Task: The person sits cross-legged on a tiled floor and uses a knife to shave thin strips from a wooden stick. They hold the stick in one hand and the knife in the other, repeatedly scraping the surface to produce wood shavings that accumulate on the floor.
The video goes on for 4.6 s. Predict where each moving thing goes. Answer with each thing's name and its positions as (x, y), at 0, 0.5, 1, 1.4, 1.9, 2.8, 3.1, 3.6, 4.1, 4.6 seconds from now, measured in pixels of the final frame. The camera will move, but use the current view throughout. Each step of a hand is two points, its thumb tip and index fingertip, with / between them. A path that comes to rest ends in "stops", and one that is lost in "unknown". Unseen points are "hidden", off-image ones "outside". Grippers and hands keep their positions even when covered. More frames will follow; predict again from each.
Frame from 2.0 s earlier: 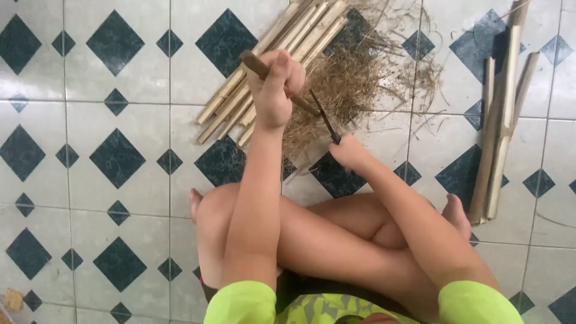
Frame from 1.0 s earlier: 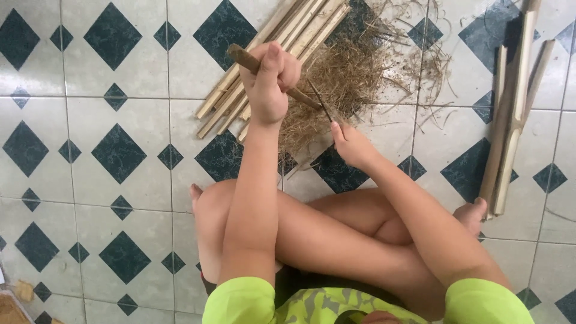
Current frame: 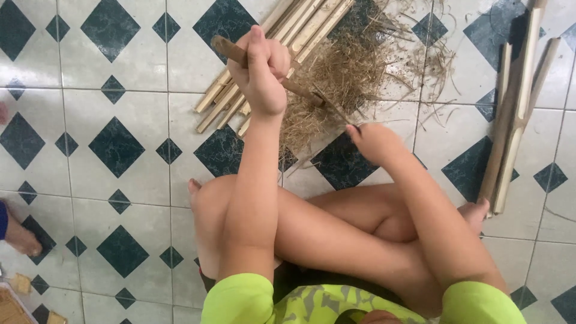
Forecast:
thin bamboo stick: (283, 82) (248, 56) (251, 58) (253, 59) (253, 59) (253, 59) (259, 59) (284, 46) (214, 79) (286, 62)
black-handled knife: (339, 113) (368, 90) (368, 78) (357, 76) (372, 68) (391, 62) (392, 59) (400, 58) (396, 61) (431, 58)
left hand: (256, 36)/(269, 72) (264, 39)/(279, 73) (269, 42)/(284, 73) (272, 41)/(288, 75) (270, 39)/(286, 73) (271, 40)/(286, 72) (279, 41)/(290, 75) (305, 37)/(313, 66) (224, 49)/(251, 78) (281, 36)/(304, 62)
right hand: (346, 126)/(365, 149) (362, 109)/(382, 119) (359, 98)/(356, 106) (343, 95)/(331, 92) (353, 87)/(341, 89) (360, 91)/(360, 89) (373, 78)/(365, 78) (379, 71)/(374, 76) (371, 77)/(360, 74) (398, 62)/(397, 48)

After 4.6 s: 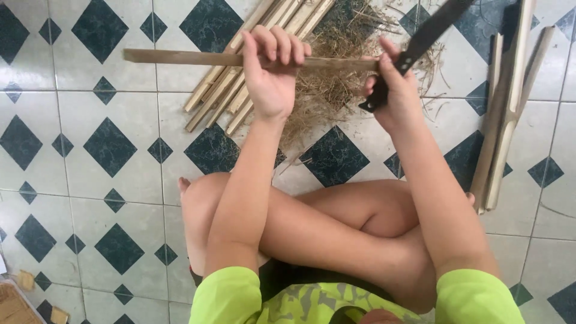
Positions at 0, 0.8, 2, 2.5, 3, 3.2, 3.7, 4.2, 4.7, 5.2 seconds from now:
thin bamboo stick: (261, 60) (321, 54) (345, 53) (350, 49) (350, 53) (349, 53) (348, 53) (361, 39) (313, 65) (198, 26)
black-handled knife: (412, 52) (462, 52) (477, 46) (482, 46) (474, 48) (473, 48) (466, 50) (474, 55) (438, 51) (430, 41)
left hand: (248, 34)/(274, 60) (242, 27)/(269, 50) (322, 38)/(309, 47) (331, 44)/(321, 41) (344, 58)/(335, 49) (345, 61)/(336, 50) (341, 59)/(334, 48) (295, 26)/(263, 16) (357, 72)/(360, 53) (228, 31)/(226, 7)
right hand: (379, 57)/(378, 42) (450, 37)/(441, 34) (472, 42)/(459, 41) (468, 41)/(469, 35) (461, 38)/(461, 31) (458, 37)/(459, 32) (456, 35)/(453, 31) (469, 37)/(459, 32) (430, 42)/(415, 45) (399, 51)/(378, 52)

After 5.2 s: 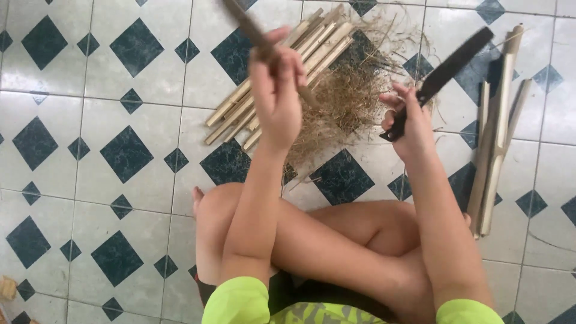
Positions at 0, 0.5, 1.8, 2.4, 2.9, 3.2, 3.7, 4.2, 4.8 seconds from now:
thin bamboo stick: (265, 50) (354, 59) (283, 68) (294, 73) (297, 73) (290, 70) (280, 64) stops
black-handled knife: (436, 81) (492, 121) (321, 120) (321, 118) (322, 112) (319, 110) stops
left hand: (286, 56)/(291, 38) (361, 68)/(377, 65) (288, 76)/(305, 84) (303, 77)/(317, 79) (306, 78)/(321, 79) (300, 72)/(314, 77) (291, 70)/(306, 72) stops
right hand: (409, 87)/(392, 87) (468, 119)/(450, 117) (320, 141)/(325, 153) (328, 126)/(317, 144) (328, 123)/(323, 147) (322, 126)/(320, 147) (322, 126)/(325, 149) stops

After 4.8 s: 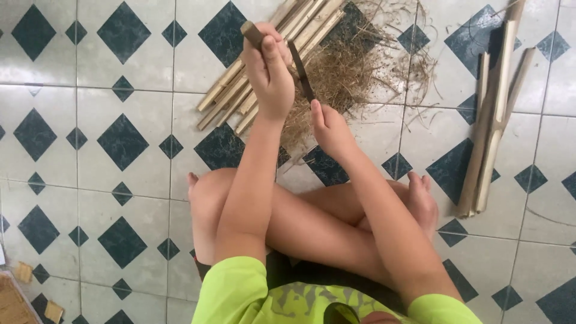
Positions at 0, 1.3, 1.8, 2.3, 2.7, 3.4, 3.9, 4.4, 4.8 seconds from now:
thin bamboo stick: (257, 40) (274, 71) (270, 70) (272, 44) (267, 48) (247, 44) (249, 46) (266, 47) (254, 47)
left hand: (267, 40)/(284, 42) (248, 40)/(265, 52) (236, 38)/(255, 50) (287, 44)/(300, 60) (280, 45)/(292, 59) (260, 45)/(276, 55) (264, 44)/(277, 57) (280, 46)/(292, 64) (269, 48)/(282, 59)
right hand: (313, 101)/(318, 127) (312, 107)/(313, 124) (315, 109)/(318, 129) (315, 102)/(304, 114) (312, 100)/(313, 122) (311, 104)/(316, 127) (306, 102)/(312, 126) (312, 104)/(319, 128) (305, 102)/(312, 132)

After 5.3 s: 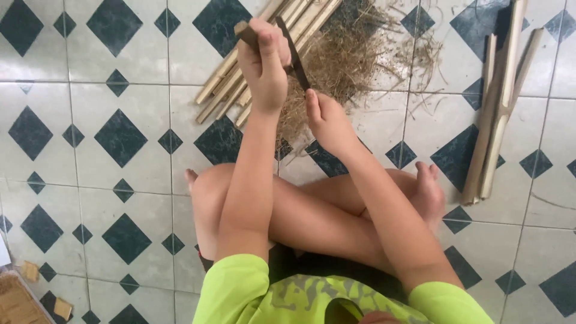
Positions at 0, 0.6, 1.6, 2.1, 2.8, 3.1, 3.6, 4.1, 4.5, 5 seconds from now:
thin bamboo stick: (251, 38) (265, 52) (279, 62) (277, 64) (279, 64) (284, 62) (281, 59) (253, 29) (261, 37) (263, 35)
black-handled knife: (299, 70) (300, 81) (303, 69) (304, 62) (306, 58) (308, 55) (306, 59) (307, 63) (308, 62) (314, 61)
left hand: (266, 37)/(280, 50) (256, 32)/(271, 47) (262, 34)/(273, 52) (255, 34)/(266, 56) (255, 33)/(267, 54) (262, 30)/(275, 49) (262, 29)/(274, 48) (263, 28)/(279, 44) (268, 34)/(285, 52) (270, 33)/(289, 65)
right hand: (307, 90)/(314, 118) (304, 99)/(310, 120) (312, 99)/(319, 100) (316, 94)/(321, 79) (313, 93)/(319, 85) (313, 92)/(318, 87) (312, 94)/(321, 81) (313, 97)/(322, 79) (314, 97)/(322, 76) (324, 88)/(330, 64)

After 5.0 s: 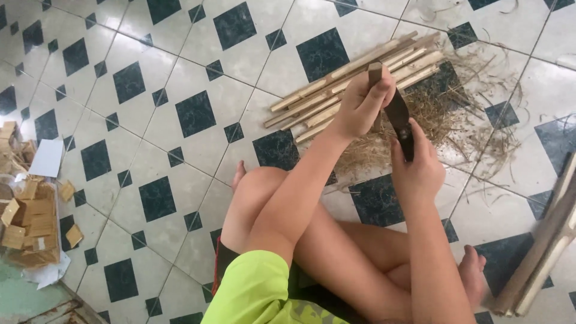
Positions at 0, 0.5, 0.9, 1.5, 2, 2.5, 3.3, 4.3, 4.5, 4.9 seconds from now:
thin bamboo stick: (375, 77) (356, 67) (379, 81) (375, 83) (378, 84) (381, 87) (379, 86) (406, 88) (406, 85) (388, 73)
black-handled knife: (397, 113) (391, 107) (397, 106) (396, 109) (398, 109) (400, 111) (400, 110) (410, 113) (409, 114) (427, 104)
left hand: (384, 77)/(384, 108) (364, 65)/(374, 96) (391, 83)/(387, 114) (386, 83)/(386, 115) (386, 85)/(387, 115) (390, 85)/(387, 118) (391, 85)/(391, 115) (417, 93)/(409, 114) (414, 88)/(406, 115) (401, 81)/(402, 101)
right hand: (395, 140)/(411, 121) (402, 148)/(411, 142) (400, 144)/(413, 137) (397, 140)/(411, 135) (397, 143)/(413, 138) (397, 143)/(411, 136) (397, 143)/(411, 135) (400, 148)/(414, 132) (407, 149)/(413, 144) (424, 131)/(415, 148)

